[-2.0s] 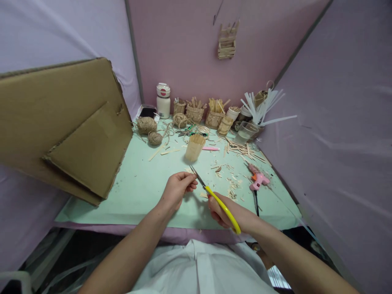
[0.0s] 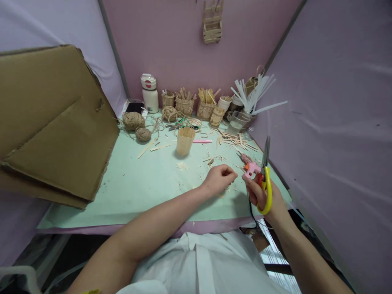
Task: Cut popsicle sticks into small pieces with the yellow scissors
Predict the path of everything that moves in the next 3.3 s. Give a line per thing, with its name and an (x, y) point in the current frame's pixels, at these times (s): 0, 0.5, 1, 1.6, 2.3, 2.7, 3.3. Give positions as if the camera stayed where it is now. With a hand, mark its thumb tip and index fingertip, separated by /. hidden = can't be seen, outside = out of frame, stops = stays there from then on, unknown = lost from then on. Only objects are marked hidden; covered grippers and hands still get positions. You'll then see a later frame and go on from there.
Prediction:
yellow-handled scissors: (266, 172) (263, 171) (261, 170) (252, 174) (240, 176) (239, 175) (253, 171)
wooden popsicle stick: (194, 191) (194, 191) (194, 191) (194, 191) (219, 190) (219, 188) (226, 174)
left hand: (239, 175)/(236, 178) (239, 178)/(235, 180) (231, 173)/(231, 175) (219, 170)/(221, 170) (210, 189)/(212, 191) (211, 185)/(213, 189) (222, 176)/(220, 177)
right hand: (243, 175)/(254, 184) (240, 176)/(246, 179) (239, 175)/(246, 176) (235, 180)/(244, 182) (225, 183)/(235, 185) (224, 183)/(234, 185) (232, 177)/(242, 181)

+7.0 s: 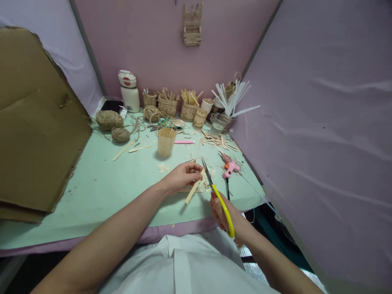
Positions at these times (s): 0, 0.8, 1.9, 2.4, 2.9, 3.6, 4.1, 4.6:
yellow-handled scissors: hidden (217, 193) (221, 207) (226, 209) (227, 193) (222, 197) (221, 199) (221, 203)
wooden popsicle stick: (194, 189) (190, 188) (193, 180) (194, 181) hidden hidden hidden hidden
left hand: (206, 176)/(204, 172) (205, 180)/(205, 175) (196, 187)/(195, 179) (194, 188)/(196, 181) (206, 176)/(206, 173) (209, 182)/(209, 183) (207, 184)/(208, 186) (205, 188)/(207, 191)

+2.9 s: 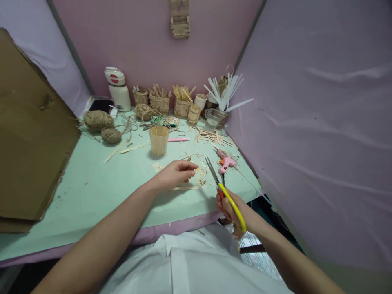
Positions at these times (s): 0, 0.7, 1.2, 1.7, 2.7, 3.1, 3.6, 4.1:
yellow-handled scissors: (222, 189) (217, 194) (216, 195) (217, 199) (216, 192) stops
left hand: (200, 173)/(201, 170) (203, 179)/(204, 180) (202, 182)/(203, 183) (200, 186)/(202, 188) (201, 176)/(199, 172) (202, 177)/(199, 175) stops
right hand: (218, 196)/(219, 203) (213, 202)/(219, 210) (213, 204)/(220, 212) (214, 208)/(223, 214) (211, 203)/(217, 209) stops

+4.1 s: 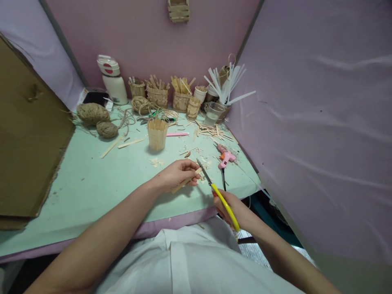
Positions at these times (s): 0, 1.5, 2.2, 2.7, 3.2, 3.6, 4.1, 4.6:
wooden popsicle stick: (186, 182) (184, 172) (197, 182) (198, 184) (199, 184) (199, 185) (197, 181) (192, 176)
left hand: (202, 174)/(200, 171) (193, 164)/(194, 160) (203, 168)/(198, 167) (203, 170)/(198, 167) (203, 171)/(197, 168) (201, 172)/(197, 170) (203, 168)/(199, 167) (200, 163)/(197, 161)
right hand: (211, 197)/(216, 205) (213, 187)/(212, 200) (204, 190)/(208, 199) (204, 192)/(208, 201) (202, 193)/(207, 202) (201, 193)/(207, 201) (209, 188)/(211, 201) (206, 190)/(210, 198)

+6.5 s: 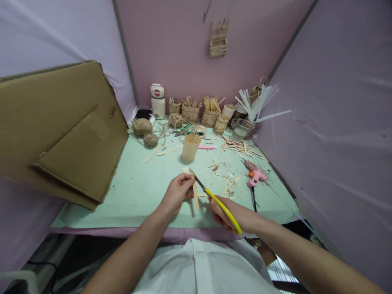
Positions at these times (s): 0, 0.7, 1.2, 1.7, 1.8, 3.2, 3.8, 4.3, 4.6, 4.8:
yellow-handled scissors: (210, 194) (228, 168) (222, 167) (213, 190) (211, 194) (207, 192) (206, 190) (243, 185) (260, 186) (253, 191)
wooden popsicle stick: (195, 194) (198, 206) (199, 201) (194, 192) (194, 194) (194, 197) (194, 196) (220, 213) (228, 193) (223, 190)
left hand: (198, 177)/(194, 181) (207, 192)/(207, 196) (205, 186)/(205, 190) (195, 178)/(194, 182) (195, 177)/(194, 182) (195, 181)/(194, 184) (194, 179)/(193, 184) (228, 197)/(226, 202) (238, 176)/(235, 181) (236, 176)/(231, 180)
right hand: (203, 206)/(219, 218) (208, 182)/(217, 177) (208, 178)/(215, 181) unknown

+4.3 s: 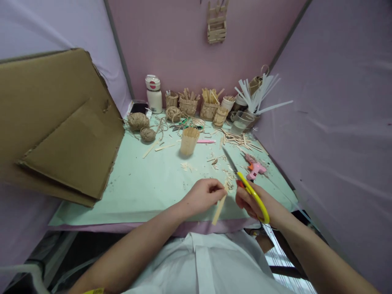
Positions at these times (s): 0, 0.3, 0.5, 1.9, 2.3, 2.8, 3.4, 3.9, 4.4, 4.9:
yellow-handled scissors: (243, 179) (260, 179) (253, 184) (245, 194) (245, 195) (246, 195) (248, 198) (253, 206) (260, 206) (276, 169)
wooden popsicle stick: (220, 207) (228, 187) (222, 185) (225, 190) (225, 191) (224, 189) (222, 189) (227, 187) (233, 186) (238, 184)
left hand: (228, 191)/(225, 196) (238, 170)/(235, 175) (235, 170)/(231, 174) (237, 176)/(233, 180) (238, 177)/(234, 180) (239, 177)/(234, 180) (240, 179)/(235, 182) (233, 184)/(228, 188) (234, 184)/(229, 185) (244, 183)/(237, 188)
right hand: (233, 187)/(239, 197) (260, 186)/(248, 195) (252, 190)/(245, 204) (242, 202)/(241, 211) (240, 203)/(242, 212) (243, 203)/(243, 212) (245, 206)/(248, 216) (250, 216)/(255, 226) (255, 213)/(261, 224) (246, 182)/(258, 182)

